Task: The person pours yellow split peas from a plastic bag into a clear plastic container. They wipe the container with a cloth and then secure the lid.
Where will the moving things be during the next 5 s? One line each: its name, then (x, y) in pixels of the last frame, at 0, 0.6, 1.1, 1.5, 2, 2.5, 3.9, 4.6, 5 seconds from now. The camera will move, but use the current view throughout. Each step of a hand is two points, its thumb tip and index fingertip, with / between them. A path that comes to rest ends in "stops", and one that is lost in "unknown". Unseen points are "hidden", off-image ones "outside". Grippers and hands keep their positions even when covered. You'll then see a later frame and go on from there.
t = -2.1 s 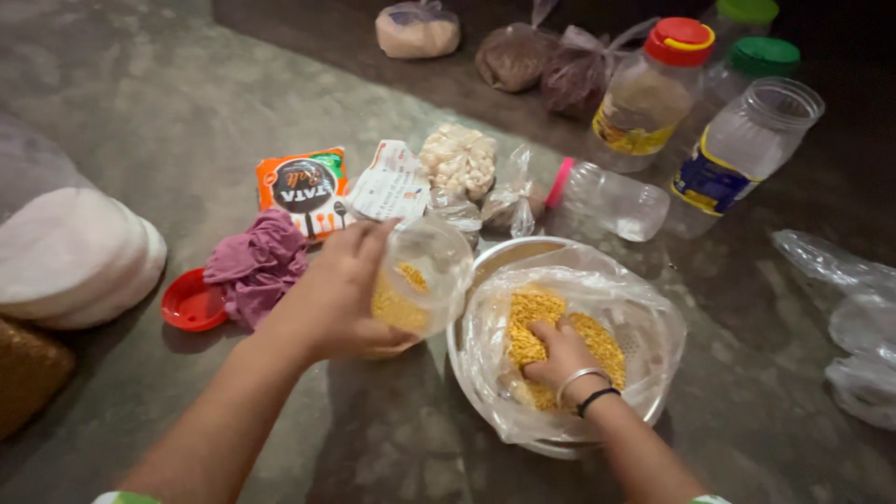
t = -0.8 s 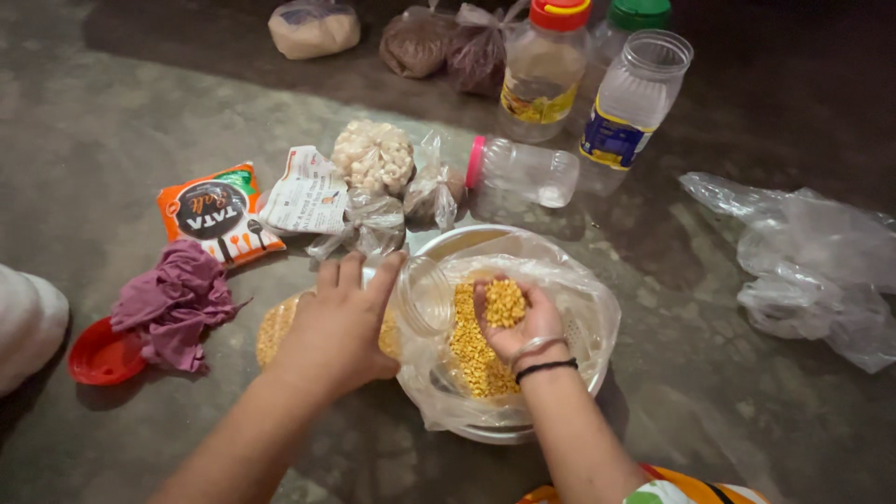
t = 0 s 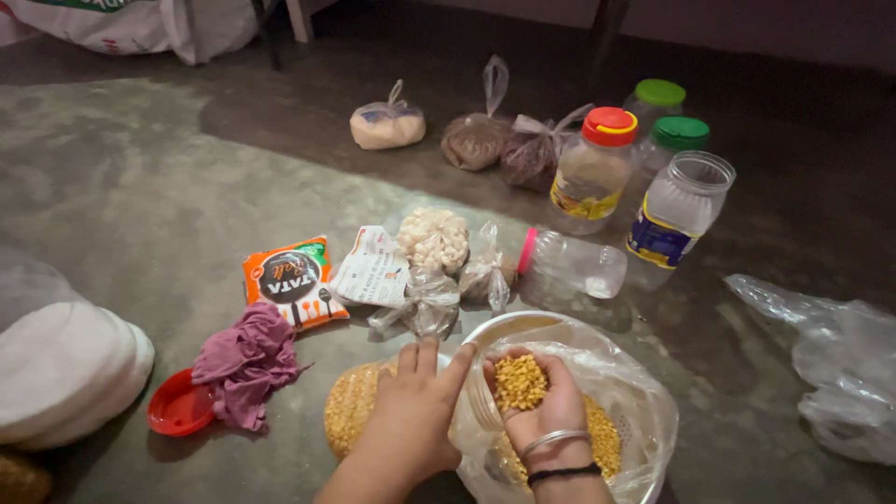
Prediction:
clear plastic jar of yellow split peas: (409, 403) (405, 404) (421, 403) (435, 432) (429, 434) (425, 436) (426, 394) stops
left hand: (445, 453)/(468, 344) (446, 449)/(470, 342) (454, 450)/(476, 341) (470, 481)/(492, 360) (468, 479)/(498, 371) (473, 474)/(490, 367) (465, 441)/(494, 341) stops
right hand: (542, 352)/(522, 349) (520, 349)/(504, 351) (565, 363)/(555, 367) (517, 464)/(531, 385) (530, 401)/(524, 393) (557, 346)/(500, 388) (565, 332)/(526, 353) (515, 459)/(517, 393) (519, 411)/(514, 405)

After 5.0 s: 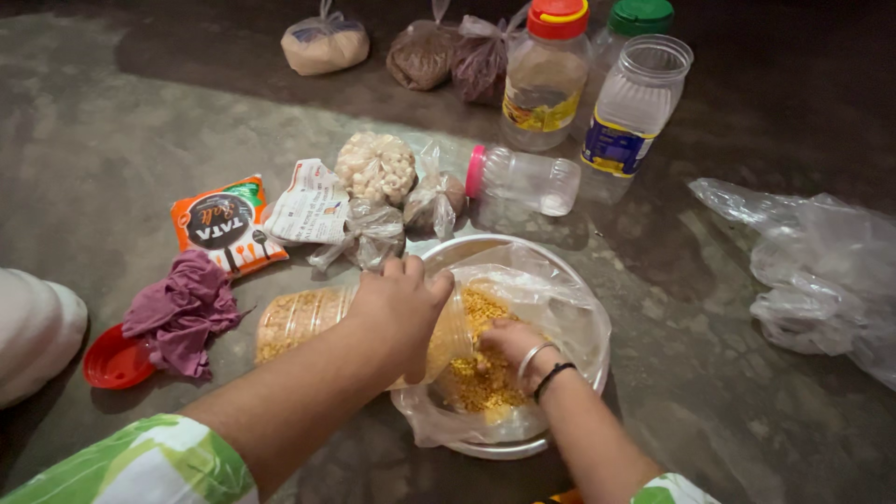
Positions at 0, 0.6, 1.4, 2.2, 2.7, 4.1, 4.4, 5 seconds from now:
right hand: (480, 340)/(476, 334) (489, 255)/(447, 300) (482, 344)/(477, 334) (498, 304)/(486, 308) (465, 307)/(462, 293) (471, 377)/(473, 344) (491, 341)/(486, 338) (474, 254)/(423, 301)

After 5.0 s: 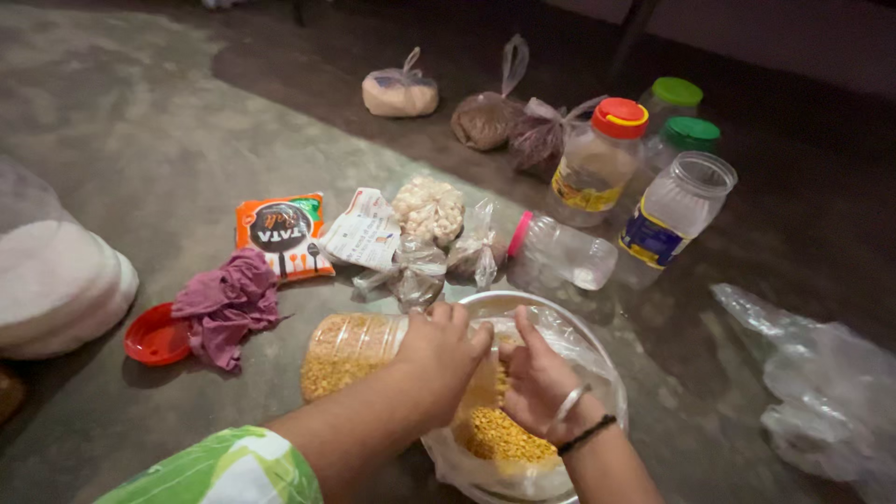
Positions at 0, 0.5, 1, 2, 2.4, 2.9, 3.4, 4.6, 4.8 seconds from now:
clear plastic jar of yellow split peas: (400, 364) (380, 363) (318, 323) (306, 309) stops
clear plastic bag of yellow split peas: (521, 414) (521, 414) (521, 414) (511, 405) (506, 399) (522, 367) (535, 340) (578, 322) (560, 316)
left hand: (438, 410)/(481, 323) (382, 416)/(362, 304) (339, 362)/(282, 270) (460, 408)/(451, 357) (437, 363)/(438, 347) (481, 293)/(471, 279) (499, 229)/(498, 231) (597, 202)/(595, 197) (569, 194)/(565, 204)
right hand: (522, 312)/(462, 344) (417, 285)/(403, 320) (335, 290)/(327, 279) (541, 381)/(552, 326) (567, 357)/(563, 347) (594, 313)/(593, 322) (651, 266)/(645, 274) (628, 345)/(620, 346) (622, 338)/(612, 338)

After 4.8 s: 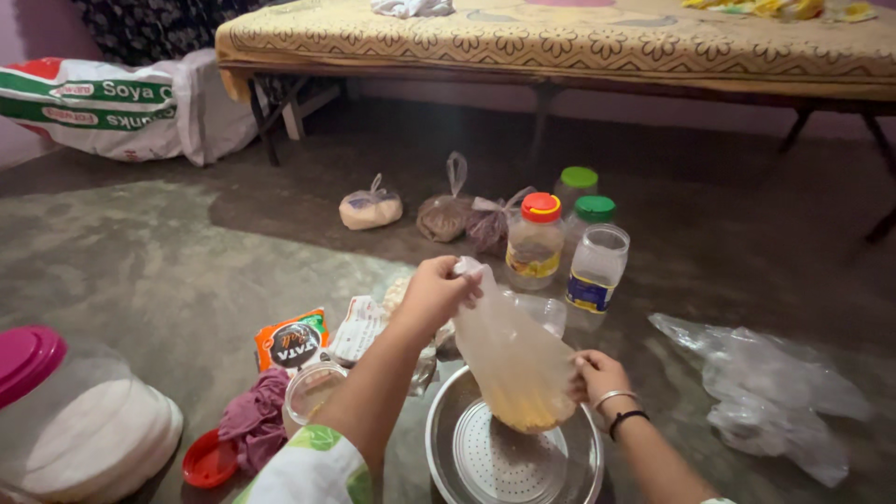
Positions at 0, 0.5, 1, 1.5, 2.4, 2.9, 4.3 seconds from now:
clear plastic jar of yellow split peas: (316, 400) (316, 400) (316, 400) (316, 400) (316, 400) (316, 400) (334, 422)
clear plastic bag of yellow split peas: (515, 357) (456, 342) (476, 303) (502, 330) (494, 392) (512, 400) (512, 400)
left hand: (481, 272)/(482, 278) (454, 223)/(465, 226) (453, 199)/(464, 207) (504, 241)/(508, 246) (416, 409)/(399, 398) (409, 429)/(404, 413) (358, 399)/(320, 343)
right hand: (577, 360)/(570, 362) (508, 440)/(518, 405) (507, 463)/(512, 424) (502, 478)/(487, 450) (484, 468)/(483, 458) (476, 455)/(477, 459) (331, 381)/(321, 360)

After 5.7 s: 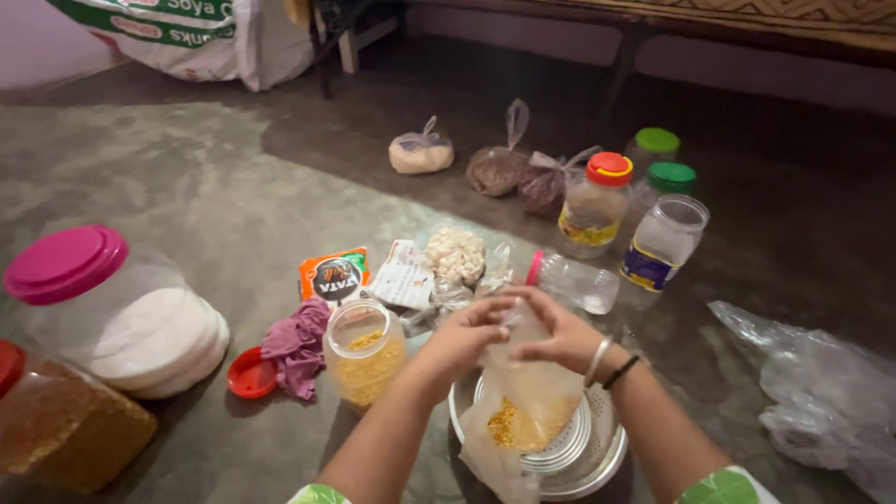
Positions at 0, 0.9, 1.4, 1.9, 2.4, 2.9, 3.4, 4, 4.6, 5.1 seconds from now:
clear plastic bag of yellow split peas: (524, 392) (551, 344) (543, 365) (552, 363) (551, 378) (523, 376) (493, 373) (480, 379) (501, 377) (501, 388)
left hand: (501, 334)/(511, 313) (477, 270)/(485, 266) (498, 247)/(509, 237) (546, 252)/(546, 235) (591, 305)/(588, 227) (505, 269)/(520, 254) (405, 290)/(433, 286) (375, 304)/(398, 294) (400, 323)/(412, 310) (400, 324)/(406, 312)
right hand: (518, 344)/(508, 305) (599, 257)/(606, 253) (587, 297)/(578, 284) (573, 304)/(569, 256) (572, 278)/(571, 249) (534, 378)/(574, 295) (534, 393)/(529, 384) (546, 379)/(546, 379) (578, 358)/(572, 340) (555, 413)/(569, 399)

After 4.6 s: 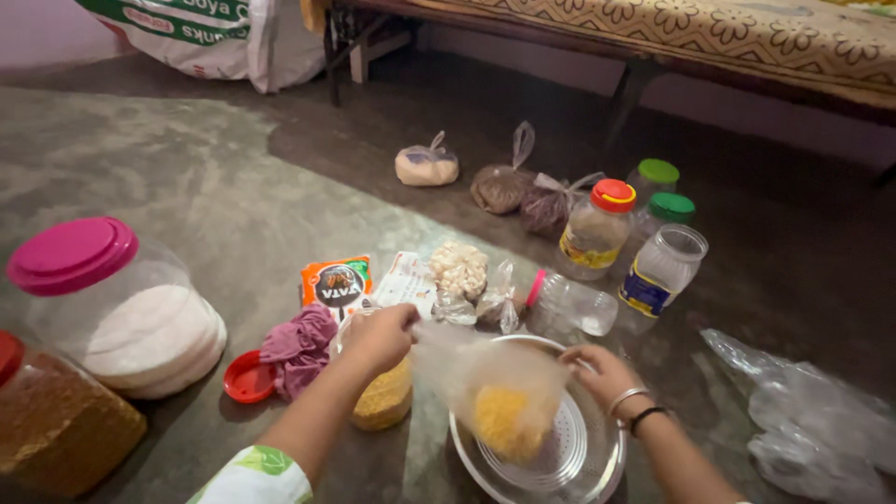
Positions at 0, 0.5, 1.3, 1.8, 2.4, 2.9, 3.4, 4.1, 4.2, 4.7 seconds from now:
left hand: (407, 333)/(418, 320) (404, 334)/(410, 321) (404, 342)/(404, 339) (401, 344)/(400, 339) (400, 343)/(399, 340) (399, 341)/(398, 337) (396, 341)/(396, 338) (399, 338)/(400, 336) (398, 339)/(401, 337) (402, 330)/(412, 319)
right hand: (574, 372)/(568, 355) (549, 426)/(562, 413) (540, 377)/(540, 378) (556, 364)/(552, 361) (546, 373)/(545, 365) (551, 357)/(553, 355) (549, 342)/(554, 338) (540, 413)/(540, 373) (532, 407)/(529, 371) (565, 381)/(563, 374)

